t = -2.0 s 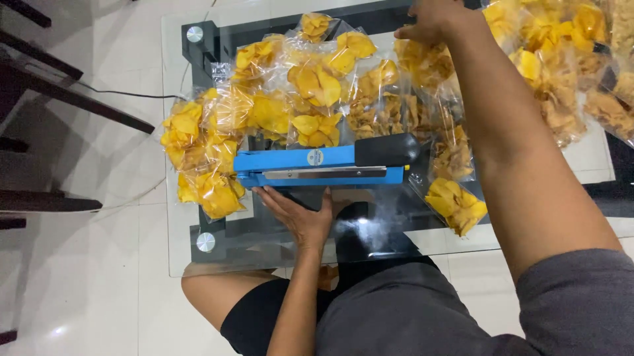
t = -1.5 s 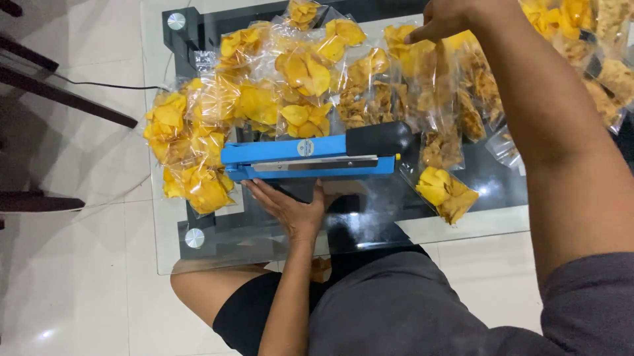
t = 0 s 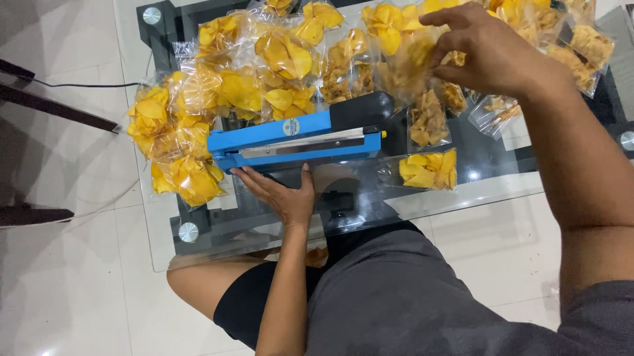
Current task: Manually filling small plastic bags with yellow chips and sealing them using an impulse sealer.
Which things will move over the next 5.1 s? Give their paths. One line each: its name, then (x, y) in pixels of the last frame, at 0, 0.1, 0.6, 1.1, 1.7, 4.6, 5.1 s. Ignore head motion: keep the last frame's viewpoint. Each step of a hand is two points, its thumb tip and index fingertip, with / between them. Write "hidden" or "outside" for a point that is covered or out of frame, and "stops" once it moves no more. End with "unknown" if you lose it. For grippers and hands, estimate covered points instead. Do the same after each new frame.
clear bag of brown chips: (414, 67) (416, 63) (421, 70) (412, 76) (415, 101) (411, 137) (411, 137)
left hand: (305, 164)/(243, 170) (304, 164)/(243, 170) (303, 165)/(243, 171) (304, 165)/(242, 169) (304, 164)/(242, 167) (319, 178)/(264, 178) (348, 172)/(314, 133)
right hand: (441, 69)/(435, 63) (449, 55)/(449, 47) (455, 58)/(455, 52) (439, 68)/(439, 65) (420, 54)/(415, 44) unknown

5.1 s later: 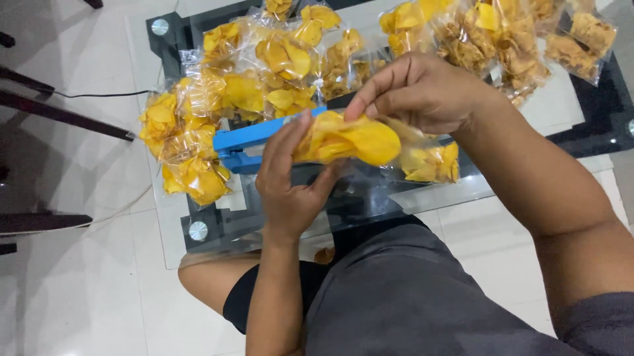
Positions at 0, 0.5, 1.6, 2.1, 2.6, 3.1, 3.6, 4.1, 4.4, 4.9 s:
clear bag of yellow chips: (349, 139) (311, 120) (300, 147) (297, 140) (301, 139) (308, 133) (298, 142) (297, 141) (301, 142) (308, 144)
left hand: (339, 157)/(303, 119) (328, 161)/(312, 143) (318, 162)/(283, 129) (275, 158)/(259, 133) (268, 144)/(268, 137) (274, 138)/(275, 132) (264, 143)/(268, 137) (258, 141)/(260, 136) (263, 137)/(267, 133) (301, 140)/(269, 114)
right hand: (369, 110)/(349, 112) (337, 99)/(334, 93) (315, 122)/(311, 122) (319, 124)/(312, 120) (322, 107)/(326, 109) (327, 111)/(327, 111) (315, 114)/(316, 113) (318, 107)/(322, 106) (311, 117)/(310, 108) (314, 114)/(313, 111)

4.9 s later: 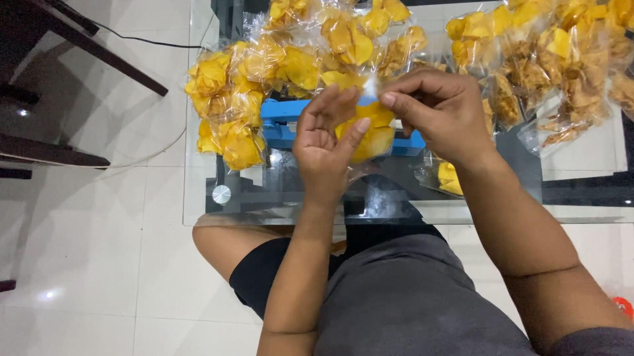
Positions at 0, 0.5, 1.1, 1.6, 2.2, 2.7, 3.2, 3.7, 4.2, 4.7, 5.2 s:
blue impulse sealer: (343, 126) (343, 126) (343, 126) (343, 126) (343, 126) (343, 126) (343, 126) (343, 126) (343, 126) (346, 124) (342, 106)
clear bag of yellow chips: (369, 129) (362, 133) (368, 152) (361, 184) (355, 171) (349, 164) stops
left hand: (364, 123)/(338, 90) (335, 113)/(335, 104) (332, 125)/(336, 115) (336, 150)/(341, 151) (328, 137)/(336, 139) (328, 146)/(334, 148) (347, 157)/(332, 147) (347, 155)/(331, 144) (346, 156)/(332, 143) (347, 157)/(332, 144) (347, 163)/(334, 149)
right hand: (383, 100)/(381, 97) (374, 95)/(377, 89) (385, 105)/(383, 101) (380, 157)/(370, 151) (370, 145)/(368, 136) (367, 136)/(365, 129) (366, 135)/(363, 127) (388, 143)/(392, 130) (366, 71)/(372, 68) (367, 89)/(371, 83) (365, 99)/(361, 84)

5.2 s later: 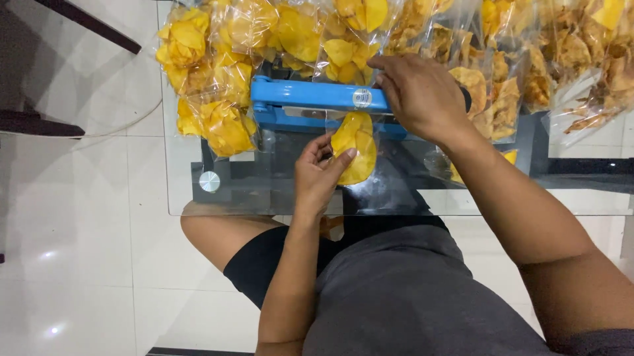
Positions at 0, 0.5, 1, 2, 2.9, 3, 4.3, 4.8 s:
left hand: (352, 153)/(336, 134) (351, 153)/(336, 134) (351, 156)/(341, 137) (355, 150)/(343, 132) (348, 142)/(346, 140) (348, 142)/(346, 140) (347, 141)/(347, 142) (351, 150)/(350, 141)
right hand: (378, 80)/(372, 59) (379, 80)/(372, 63) (379, 72)/(370, 47) (386, 67)/(391, 62) (385, 78)/(380, 59) (385, 78)/(380, 58) (380, 76)/(377, 50) (377, 72)/(374, 39)

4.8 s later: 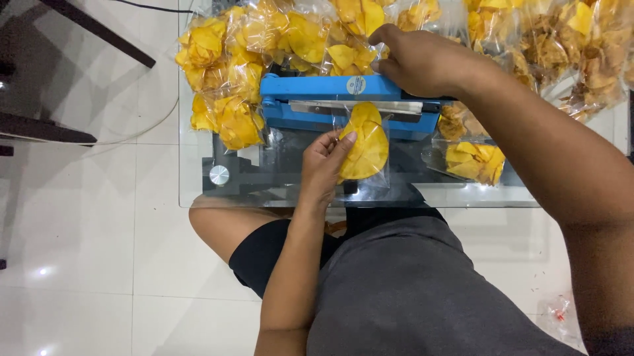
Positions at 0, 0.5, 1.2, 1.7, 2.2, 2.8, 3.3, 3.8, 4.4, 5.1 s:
clear bag of yellow chips: (363, 141) (352, 166) (369, 189) (373, 186) (378, 179) (379, 169) (373, 173) (372, 153) (363, 136) (364, 140)
left hand: (353, 137)/(352, 132) (347, 173)/(339, 159) (358, 163)/(358, 157) (338, 152)/(352, 148) (374, 153)/(367, 148) (356, 156)/(354, 140) (345, 142)/(349, 145) (371, 151)/(357, 140) (362, 132)/(346, 124) (363, 135)/(345, 124)
right hand: (375, 64)/(373, 37) (389, 129)/(404, 125) (373, 163)/(366, 163) (379, 148)/(375, 144) (380, 147)/(378, 143) (395, 139)/(390, 133) (393, 134)/(389, 126) (394, 119)/(395, 111) (396, 58)/(402, 50) (392, 75)/(376, 65)

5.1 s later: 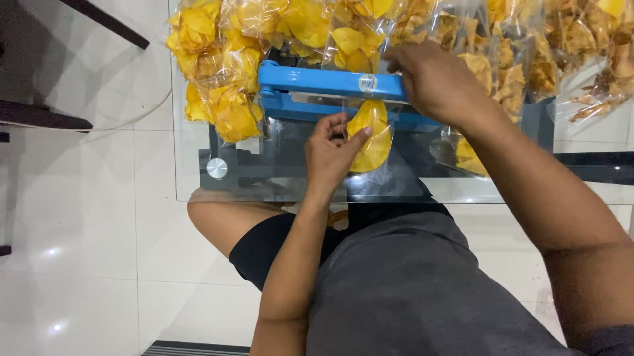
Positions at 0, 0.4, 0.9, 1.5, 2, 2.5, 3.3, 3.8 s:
clear bag of yellow chips: (369, 135) (367, 136) (368, 137) (372, 136) (373, 138) (374, 154) (377, 164) (386, 165)
left hand: (368, 131)/(349, 118) (365, 134)/(347, 122) (363, 135)/(350, 121) (364, 132)/(352, 115) (365, 134)/(353, 116) (367, 161)/(351, 136) (375, 138)/(370, 123) (353, 129)/(364, 124)
right hand: (402, 66)/(384, 53) (392, 68)/(387, 46) (392, 69)/(383, 49) (392, 55)/(384, 29) (385, 56)/(383, 29) (408, 83)/(416, 71) (376, 136)/(376, 130) (384, 122)/(379, 114)

